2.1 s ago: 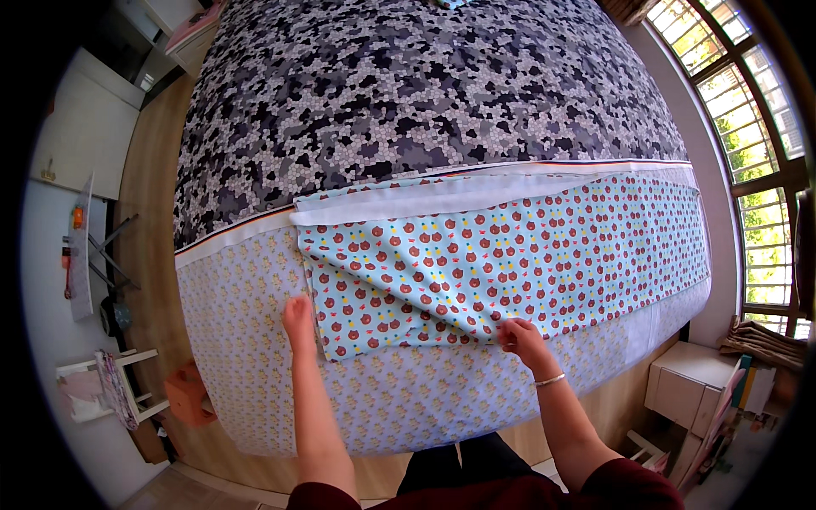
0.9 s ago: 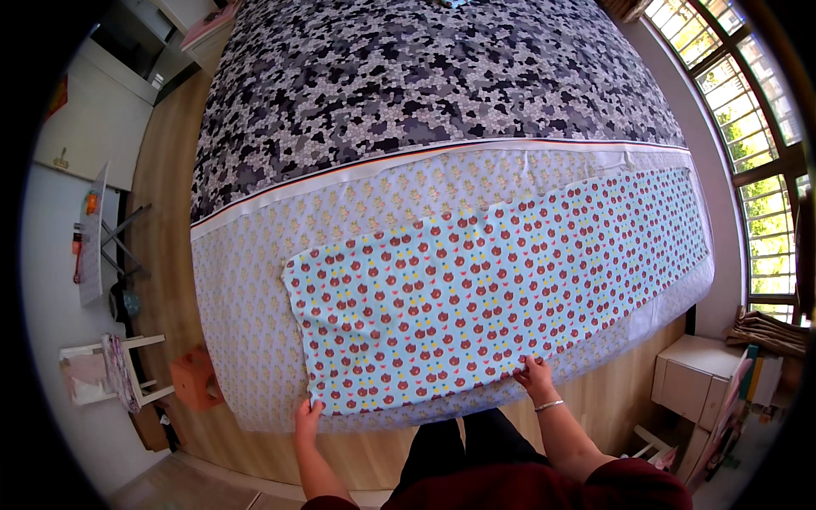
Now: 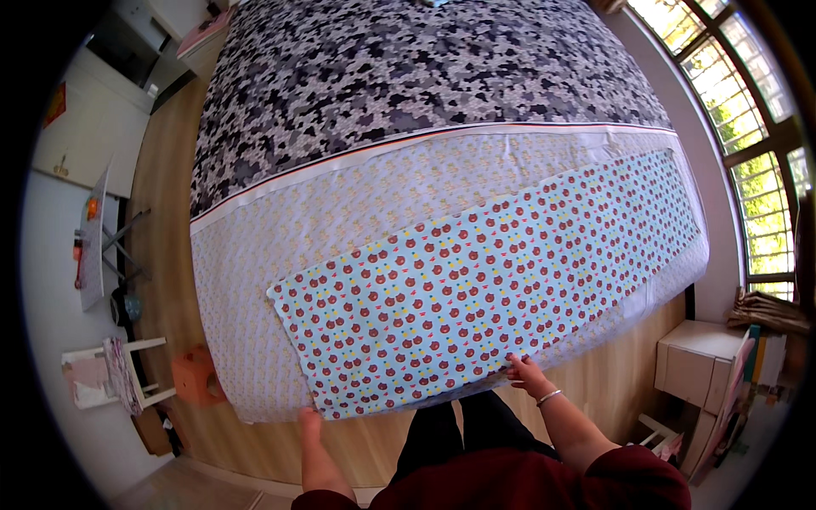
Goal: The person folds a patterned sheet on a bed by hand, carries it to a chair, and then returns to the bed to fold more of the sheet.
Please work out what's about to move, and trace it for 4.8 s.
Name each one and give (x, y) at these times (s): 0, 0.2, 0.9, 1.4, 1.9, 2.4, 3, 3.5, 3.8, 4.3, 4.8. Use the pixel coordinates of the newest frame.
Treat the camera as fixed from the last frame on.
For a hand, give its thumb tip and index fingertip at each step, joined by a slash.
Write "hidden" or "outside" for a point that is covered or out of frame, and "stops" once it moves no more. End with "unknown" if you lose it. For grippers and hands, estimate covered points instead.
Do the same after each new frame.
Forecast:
light blue bear-print sheet: (500, 283) (501, 277) (574, 250) (604, 245) (595, 233) (616, 223) (653, 212) (656, 210) (645, 210) (647, 204) (630, 214)
left hand: (319, 410)/(316, 413) (317, 380)/(311, 379) (522, 350)/(519, 340) (593, 348)/(588, 348) (547, 297)/(538, 290) (604, 208)/(603, 218) (670, 161)/(668, 170) (678, 157)/(673, 159) (667, 168)/(662, 159) (598, 228)/(589, 217) (562, 269)/(547, 272)
right hand: (513, 357)/(509, 364) (502, 370)/(502, 376) (510, 341)/(506, 323) (570, 343)/(569, 321) (574, 354)/(571, 330) (618, 301)/(612, 293) (685, 235)/(681, 234) (688, 221)/(685, 222) (686, 221)/(684, 221) (678, 199)/(677, 189) (662, 227)/(662, 220)

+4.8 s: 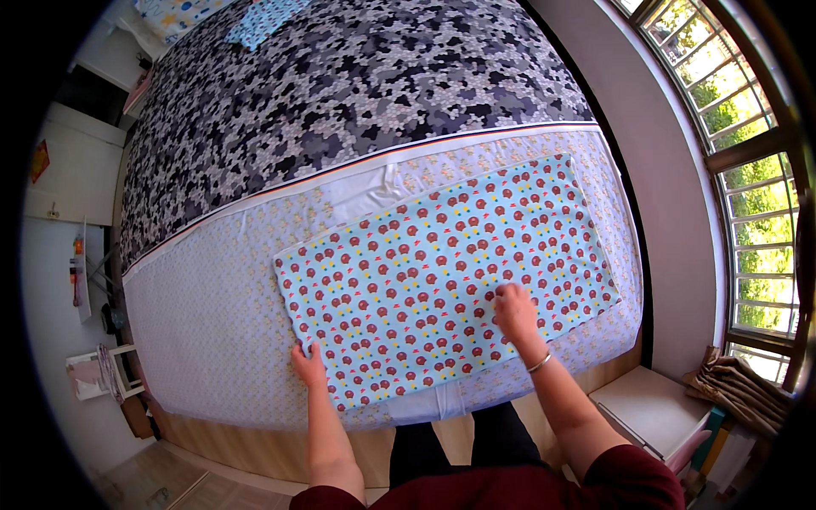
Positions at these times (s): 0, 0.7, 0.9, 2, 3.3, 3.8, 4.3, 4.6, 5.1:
light blue bear-print sheet: (444, 278) (435, 281) (443, 278) (515, 251) (478, 335) (487, 330) (487, 332) (491, 333) (496, 344)
left hand: (317, 344)/(302, 344) (354, 369)/(358, 368) (325, 322)/(329, 318) (450, 288)/(435, 287) (441, 392)/(437, 387) (439, 395)/(435, 390) (453, 409)/(451, 404) (469, 419)/(472, 408) (493, 434)/(495, 421)
right hand: (498, 302)/(501, 291) (359, 387)/(365, 367) (372, 382)/(370, 362) (602, 298)/(600, 293) (500, 270)/(496, 256) (642, 278)/(640, 280) (581, 332)/(585, 328) (569, 357)/(569, 356) (539, 427)/(507, 414)

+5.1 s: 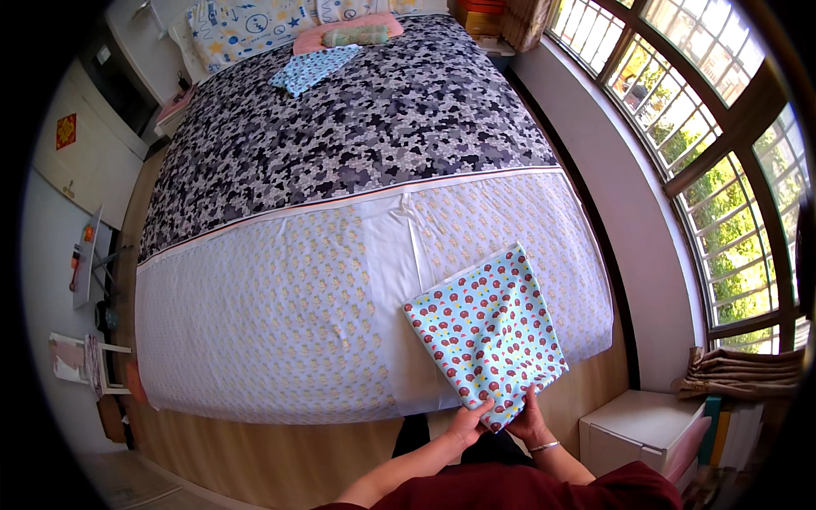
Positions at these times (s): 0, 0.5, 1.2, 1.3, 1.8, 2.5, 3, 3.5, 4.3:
light blue bear-print sheet: (488, 334) (494, 354) (367, 400) (331, 435) (248, 469) (176, 466) (144, 453) (121, 432) (101, 405)
left hand: (492, 402)/(492, 394) (440, 357)/(446, 353) (303, 470)/(302, 456) (282, 494)/(280, 486) outside (164, 507)/(166, 506) (129, 483)/(130, 481) (107, 456)/(108, 455) (84, 419)/(85, 418)
right hand: (533, 386)/(502, 384) (535, 397)/(530, 381) (383, 445)/(377, 432) (313, 454)/(312, 447) (204, 452)/(204, 439) (128, 441)/(133, 443) (110, 429)/(113, 429) (92, 408)/(96, 409) (85, 385)/(87, 384)

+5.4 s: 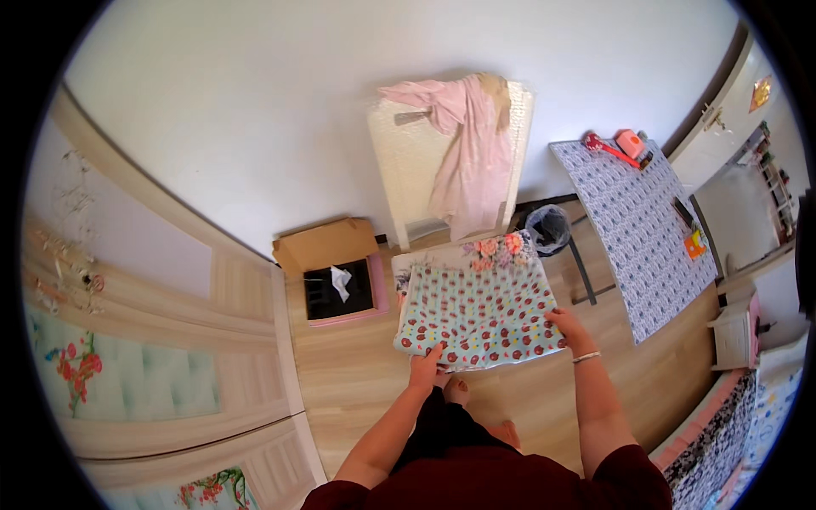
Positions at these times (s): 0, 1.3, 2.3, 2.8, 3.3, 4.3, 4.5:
left hand: (441, 347)/(442, 346) (423, 398)/(424, 403) (247, 292)/(256, 297) (190, 225)/(200, 225) (186, 182)/(196, 176) (225, 235)/(218, 237) (232, 268)/(227, 272)
right hand: (546, 314)/(546, 316) (520, 340)/(521, 346) (381, 141)/(386, 136) (361, 100)/(368, 100) (363, 101)/(370, 104) (358, 105)/(363, 110) (360, 107)/(363, 111)

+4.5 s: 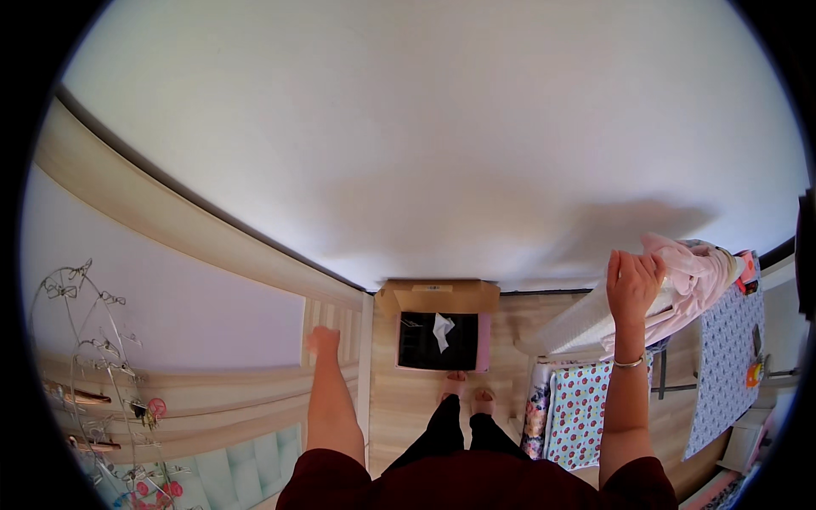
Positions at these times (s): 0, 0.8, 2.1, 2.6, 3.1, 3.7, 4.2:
left hand: (337, 334)/(328, 335) (372, 387)/(373, 383) (488, 469)/(480, 467) (561, 488)/(555, 489) (623, 465)/(622, 462) (662, 475)/(664, 473) (692, 477)/(691, 476)
right hand: (621, 253)/(622, 260) (592, 387)/(591, 386) outside outside outside outside outside

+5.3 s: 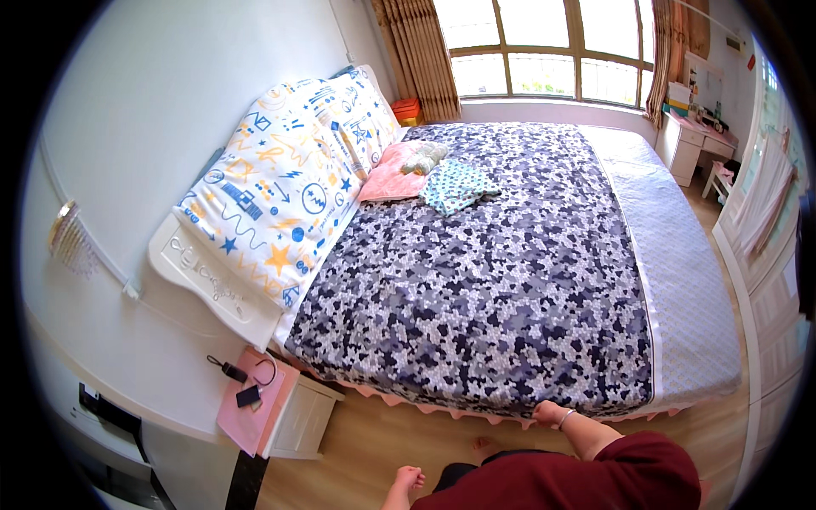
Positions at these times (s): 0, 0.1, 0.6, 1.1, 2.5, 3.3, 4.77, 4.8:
light blue bear-print sheet: (455, 185) (455, 185) (455, 185) (455, 185) (457, 194) (470, 271) (457, 314) (457, 315)
left hand: (420, 468)/(421, 473) (415, 458)/(415, 463) (392, 367)/(387, 376) (409, 304)/(408, 306) (462, 216)/(460, 220) (469, 361)/(471, 358) (454, 356)/(449, 355) (455, 358)/(450, 357)
right hand: (533, 419)/(534, 421) (519, 410)/(521, 409) (500, 359)/(500, 364) (494, 307)/(507, 307) (490, 305)/(506, 304) (504, 299)/(513, 306) (474, 376)/(476, 379) (473, 376)/(476, 380)

